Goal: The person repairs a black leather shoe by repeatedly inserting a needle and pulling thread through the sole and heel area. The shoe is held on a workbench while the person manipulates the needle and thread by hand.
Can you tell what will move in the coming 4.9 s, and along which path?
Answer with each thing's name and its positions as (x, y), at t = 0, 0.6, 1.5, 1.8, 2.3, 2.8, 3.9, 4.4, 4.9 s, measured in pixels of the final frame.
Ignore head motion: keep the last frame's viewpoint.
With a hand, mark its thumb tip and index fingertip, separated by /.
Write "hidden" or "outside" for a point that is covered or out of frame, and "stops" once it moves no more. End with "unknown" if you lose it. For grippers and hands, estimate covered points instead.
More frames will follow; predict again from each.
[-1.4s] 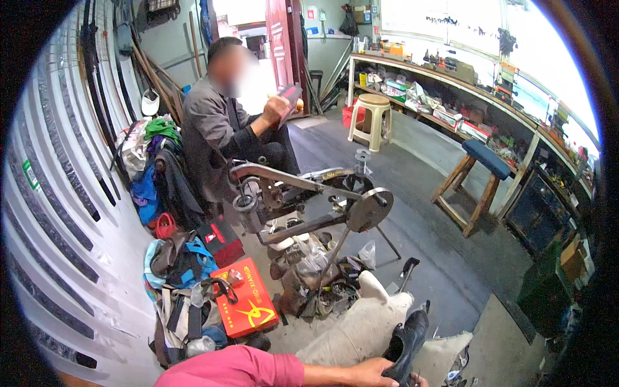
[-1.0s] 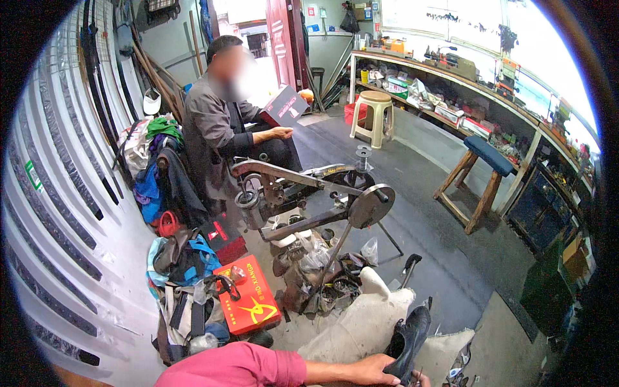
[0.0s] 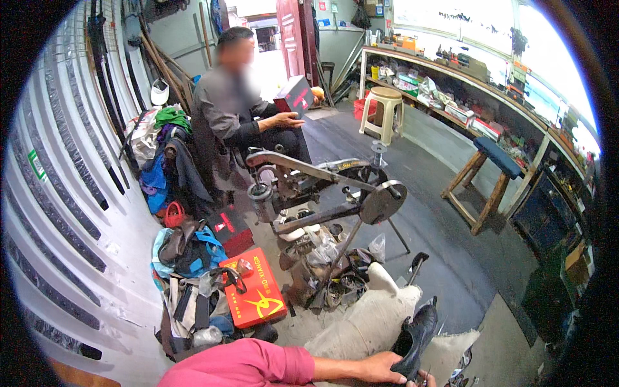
stitching awl needle: (427, 378) (425, 385) outside outside outside outside (396, 386) (393, 381) outside
tan stitching thread: hidden hidden hidden (415, 386) (415, 386) (415, 386) (411, 384) (401, 384) hidden
left hand: (403, 382)/(400, 374) (401, 379)/(403, 374) (401, 381)/(398, 375) (404, 381)/(400, 374) (393, 379)/(393, 375) (392, 380)/(393, 372) (385, 379)/(392, 372) (379, 378)/(384, 372) (383, 382)/(380, 374)
right hand: (409, 383)/(417, 372) (407, 382)/(414, 371) outside outside outside outside outside outside/(394, 384) outside

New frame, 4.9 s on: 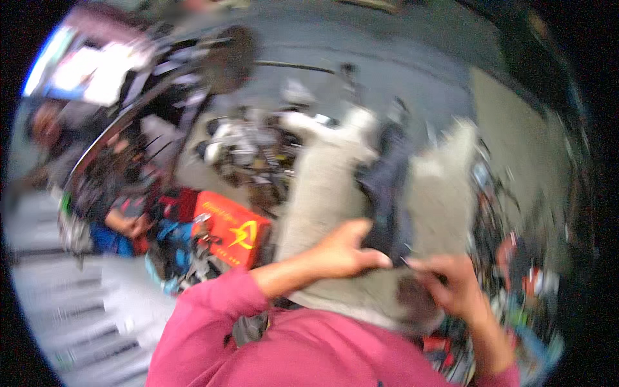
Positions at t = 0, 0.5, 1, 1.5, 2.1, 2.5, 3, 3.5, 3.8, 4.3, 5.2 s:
black leather shoe: (389, 192) (400, 187) (405, 181) (397, 188) (399, 181) (396, 185) (402, 203) (386, 219) (372, 208) (395, 197) (394, 191)
left hand: (387, 262)/(381, 247) (396, 257)/(407, 239) (400, 258)/(412, 237) (405, 257)/(410, 229) (400, 255)/(404, 239) (410, 253)/(409, 237) (399, 237)/(410, 226) (374, 232)/(376, 224) (380, 239)/(376, 237) (400, 233)/(403, 227) (398, 242)/(409, 235)
right hand: (420, 279)/(411, 266) (417, 267)/(415, 259) (419, 258)/(418, 258) (418, 263)/(419, 257) (409, 257)/(410, 256) (418, 256)/(421, 253) (434, 266)/(435, 261) (435, 260)/(438, 258) (434, 258)/(435, 255) (429, 263)/(431, 257) (416, 266)/(438, 254)

